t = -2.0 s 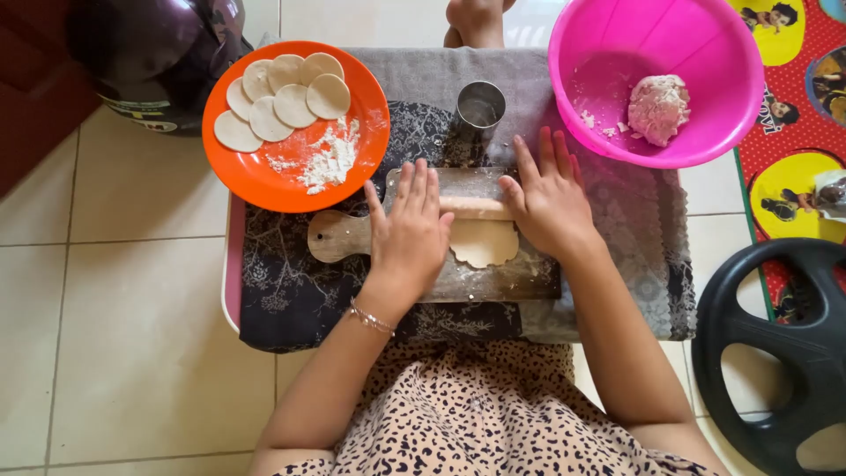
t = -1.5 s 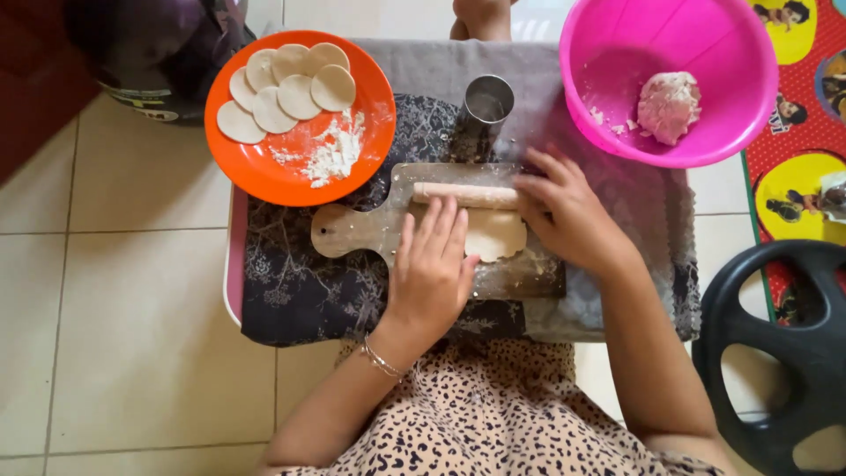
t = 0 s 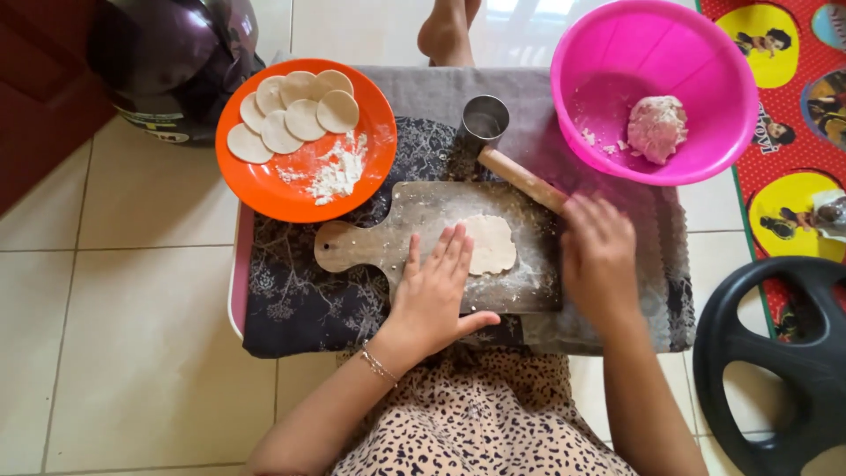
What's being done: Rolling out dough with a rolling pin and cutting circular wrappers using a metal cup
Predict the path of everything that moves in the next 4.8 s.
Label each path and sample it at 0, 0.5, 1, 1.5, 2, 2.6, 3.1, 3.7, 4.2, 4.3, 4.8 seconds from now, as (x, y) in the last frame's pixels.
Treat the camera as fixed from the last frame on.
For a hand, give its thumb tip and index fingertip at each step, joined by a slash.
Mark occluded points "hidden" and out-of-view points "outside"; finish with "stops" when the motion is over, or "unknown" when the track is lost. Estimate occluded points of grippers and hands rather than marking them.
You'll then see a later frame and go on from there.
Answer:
flattened piece of dough: (484, 245) (484, 245) (484, 245) (484, 245) (484, 245) (484, 245) (486, 252) (486, 255) (492, 265) (486, 246) (496, 250)
left hand: (500, 326)/(469, 240) (495, 332)/(472, 238) (495, 338)/(472, 237) (503, 326)/(474, 240) (501, 327)/(472, 240) (482, 260)/(460, 224) (472, 252)/(468, 224) (464, 243)/(466, 205) (488, 240)/(480, 198) (488, 247)/(475, 208) (494, 244)/(488, 238)
right hand: (565, 236)/(564, 200) (491, 300)/(491, 253) (484, 282)/(482, 240) (484, 282)/(485, 238) (484, 280)/(488, 235) (493, 256)/(492, 228) (488, 255)/(492, 226) (488, 247)/(487, 213) (494, 255)/(494, 249) (493, 249)/(495, 238) (495, 240)/(501, 243)

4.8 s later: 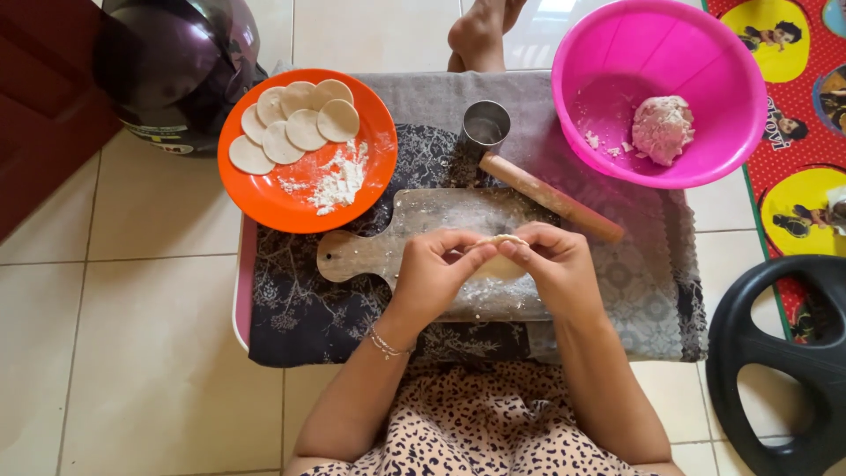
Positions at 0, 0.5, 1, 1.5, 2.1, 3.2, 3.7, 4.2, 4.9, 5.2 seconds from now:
flattened piece of dough: (500, 257) (490, 261) (491, 260) (492, 265) (489, 261) (485, 271) (487, 272) (491, 276) (488, 281) (483, 282)
left hand: (497, 250)/(491, 245) (484, 253)/(482, 239) (484, 248)/(481, 237) (478, 250)/(467, 235) (483, 260)/(466, 222) (493, 272)/(489, 250) (491, 275)/(488, 255) (486, 277)/(479, 242) (485, 280)/(477, 243) (479, 280)/(471, 239)
right hand: (498, 247)/(504, 249) (506, 257)/(504, 260) (492, 257)/(495, 261) (491, 255)/(497, 261) (489, 259)/(492, 252) (499, 254)/(499, 259) (491, 259)/(491, 260) (488, 269)/(493, 269) (489, 273)/(492, 268) (499, 259)/(494, 270)

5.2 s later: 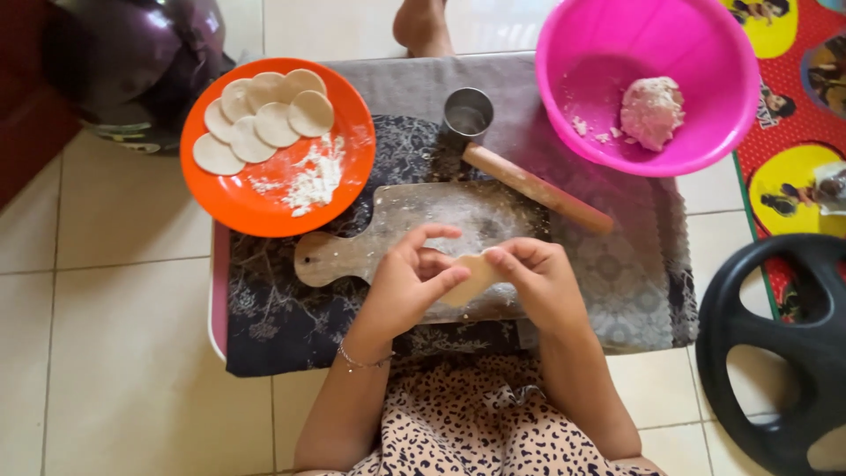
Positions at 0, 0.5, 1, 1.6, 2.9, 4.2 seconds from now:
left hand: (467, 274)/(458, 232) (464, 274)/(455, 257) (462, 269)/(457, 260) (466, 270)/(461, 262) (466, 272)/(462, 267) (462, 275)/(453, 256)
right hand: (487, 251)/(482, 263) (479, 269)/(485, 251) (482, 274)/(487, 264) (478, 274)/(483, 269) stops

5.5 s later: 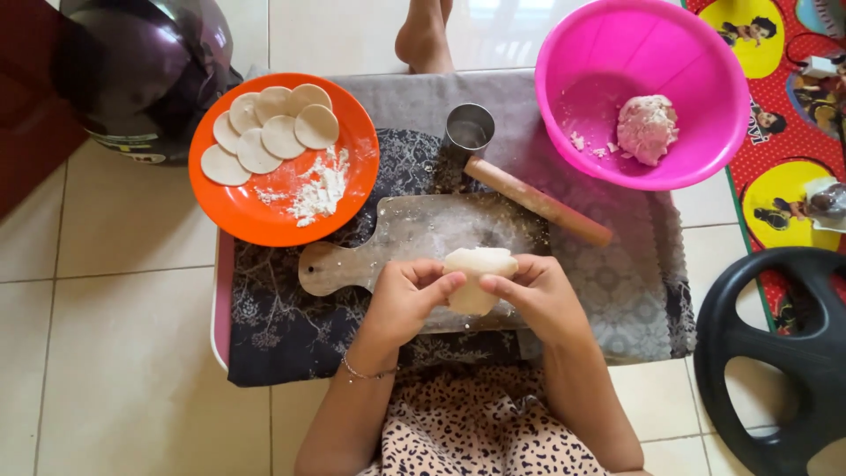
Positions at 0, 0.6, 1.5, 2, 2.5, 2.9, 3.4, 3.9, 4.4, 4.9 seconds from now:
flattened piece of dough: (477, 278) (484, 278) (478, 248) (479, 249) (477, 250) (485, 249) (479, 251) (474, 263) (477, 270) (479, 223)
left hand: (463, 277)/(463, 276) (459, 271)/(461, 257) (469, 243)/(466, 224) (495, 326)/(477, 259) (513, 334)/(484, 250) (512, 338)/(484, 249) (508, 336)/(480, 248) (468, 271)/(450, 227) (470, 264)/(457, 227) (457, 233)/(462, 223)
right hand: (472, 281)/(480, 284) (494, 271)/(484, 256) (503, 250)/(509, 216) (502, 277)/(490, 240) (538, 277)/(512, 240) (496, 299)/(496, 242) (500, 281)/(493, 227) (485, 255)/(475, 215) (488, 246)/(489, 239) (505, 236)/(498, 234)

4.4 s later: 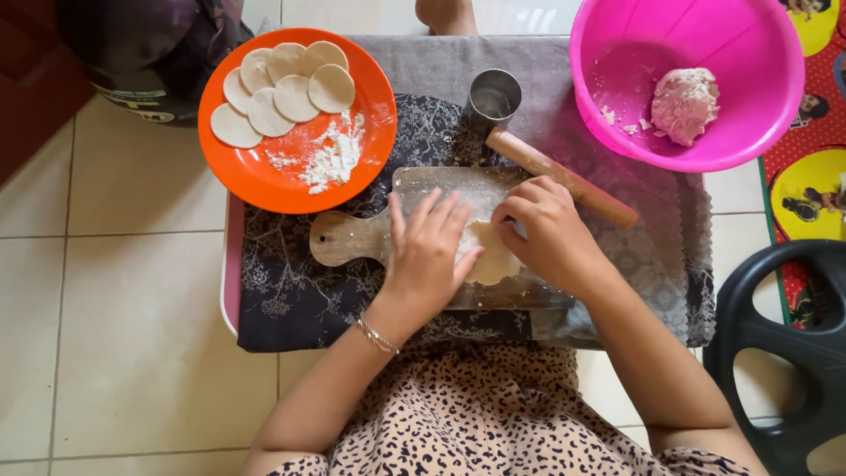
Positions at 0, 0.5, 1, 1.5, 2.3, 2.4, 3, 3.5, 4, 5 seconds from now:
wooden rolling pin: (562, 177) (562, 177) (561, 172) (496, 217) (484, 236) (486, 234) (484, 245) (485, 251) (484, 232) (478, 230)
flattened piece of dough: (488, 253) (493, 203) (488, 229) stops
left hand: (481, 246)/(469, 207) (469, 213)/(475, 203) (527, 312)/(500, 222) (458, 263)/(450, 212) (465, 292)/(443, 231) (464, 281)/(441, 223) (460, 294)/(438, 236) (467, 309)/(442, 250) (465, 265)/(437, 211) (433, 194)/(419, 149)
right hand: (501, 228)/(502, 221) (521, 218)/(513, 216) (566, 194)/(568, 157) (512, 234)/(496, 207) (528, 245)/(534, 195) (529, 234)/(535, 188) (528, 247)/(535, 201) (535, 260)/(539, 218) (531, 217)/(541, 174) (532, 210)/(529, 166)

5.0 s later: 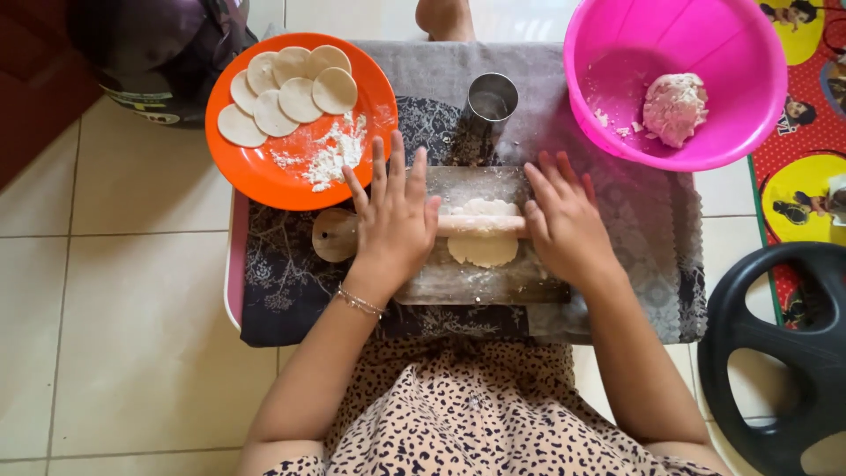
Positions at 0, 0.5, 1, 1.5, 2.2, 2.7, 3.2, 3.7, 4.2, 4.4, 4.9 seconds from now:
left hand: (434, 191)/(420, 147) (429, 189)/(434, 134) (430, 188)/(429, 129) (439, 175)/(431, 122) (452, 189)/(438, 134) (449, 216)/(437, 159) (452, 178)/(433, 124) (458, 179)/(435, 129) (457, 218)/(438, 162) (456, 200)/(436, 148) (457, 195)/(437, 144)
right hand: (529, 207)/(526, 165) (517, 186)/(511, 146) (514, 182)/(519, 145) (516, 171)/(523, 135) (517, 188)/(527, 149) (514, 223)/(525, 177) (511, 180)/(521, 141) (518, 180)/(528, 144) (515, 213)/(525, 167) (515, 194)/(525, 155) (513, 192)/(525, 150)

